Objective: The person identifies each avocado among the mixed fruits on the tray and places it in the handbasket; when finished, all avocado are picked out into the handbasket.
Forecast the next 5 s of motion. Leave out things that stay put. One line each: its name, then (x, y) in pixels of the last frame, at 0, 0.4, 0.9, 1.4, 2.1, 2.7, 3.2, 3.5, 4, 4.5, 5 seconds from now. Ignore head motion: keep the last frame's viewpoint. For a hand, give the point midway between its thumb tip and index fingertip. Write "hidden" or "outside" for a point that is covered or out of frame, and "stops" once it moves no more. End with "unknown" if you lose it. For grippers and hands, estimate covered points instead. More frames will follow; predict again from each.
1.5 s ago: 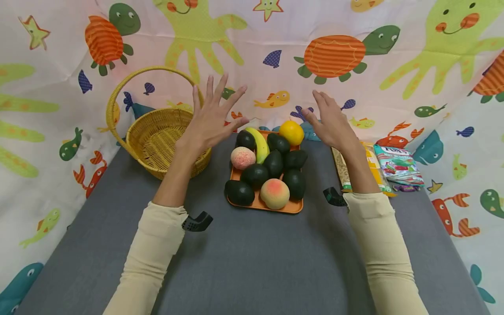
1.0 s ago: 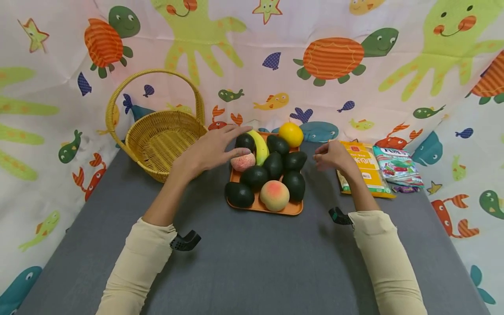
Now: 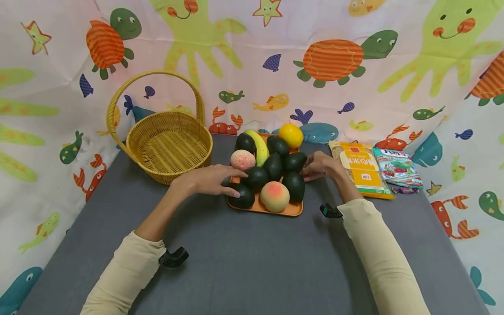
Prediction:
dark green avocado: (241, 195) (241, 196) (241, 195) (239, 191) (227, 162) (182, 120) (164, 121) (162, 127) (157, 133) stops
left hand: (246, 187) (241, 193) (245, 194) (244, 190) (231, 162) (188, 119) (169, 119) (164, 124) (161, 133) (158, 132) (171, 129)

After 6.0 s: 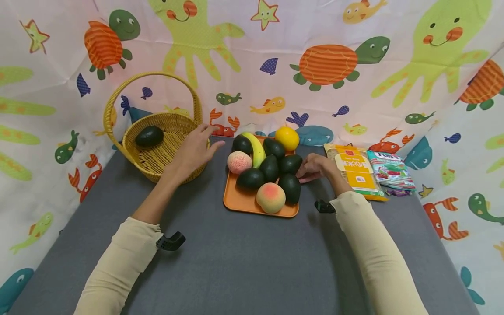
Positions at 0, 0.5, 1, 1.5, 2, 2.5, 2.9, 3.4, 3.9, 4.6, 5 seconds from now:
dark green avocado: (250, 179) (250, 179) (252, 180) (254, 180) (252, 179) (251, 168) (248, 157) (239, 145) (214, 123) (180, 113) (178, 117)
left hand: (225, 138) (256, 177) (258, 184) (260, 185) (259, 182) (260, 172) (258, 157) (246, 143) (223, 122) (185, 104) (179, 108)

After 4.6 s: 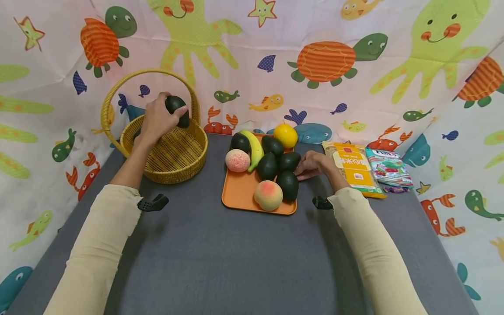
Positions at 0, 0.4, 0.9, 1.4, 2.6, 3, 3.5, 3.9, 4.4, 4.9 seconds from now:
dark green avocado: (178, 111) (176, 114) (176, 124) (175, 130) stops
left hand: (183, 101) (177, 106) (178, 119) (176, 120) (249, 130) (286, 155) (303, 185) (300, 190) (300, 192) (305, 188)

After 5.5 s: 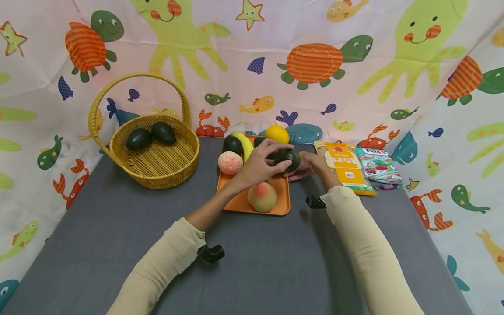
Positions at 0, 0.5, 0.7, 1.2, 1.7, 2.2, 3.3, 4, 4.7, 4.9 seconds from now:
dark green avocado: (285, 161) (267, 146) (254, 140) (195, 128) (148, 137) (142, 160) stops
left hand: (293, 157) (269, 133) (255, 124) (196, 111) (150, 122) (143, 141) (152, 149) (147, 147) (160, 138) (169, 136)

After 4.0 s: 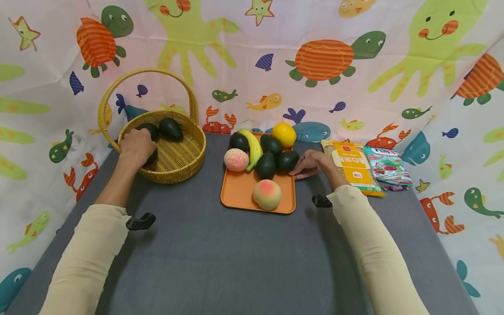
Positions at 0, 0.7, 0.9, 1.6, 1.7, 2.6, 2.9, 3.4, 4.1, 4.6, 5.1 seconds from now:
dark green avocado: (266, 165) (266, 165) (266, 165) (266, 165) (266, 165) (268, 165) (266, 165) (269, 157) (257, 146) (233, 138) (202, 128)
left hand: (155, 143) (168, 134) (176, 132) (236, 138) (247, 139) (275, 161) (274, 162) (277, 158) (265, 147) (241, 132) (207, 119)

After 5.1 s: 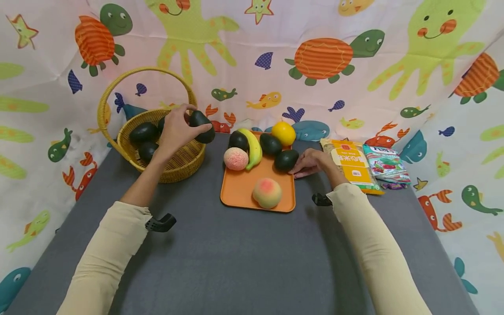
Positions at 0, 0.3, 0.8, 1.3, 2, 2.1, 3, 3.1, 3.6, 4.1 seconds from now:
dark green avocado: (202, 127) (188, 129) (172, 137) (166, 142) stops
left hand: (207, 117) (191, 119) (175, 135) (168, 133) (178, 127) (184, 126) (230, 118) (234, 119) (247, 131) (249, 135)

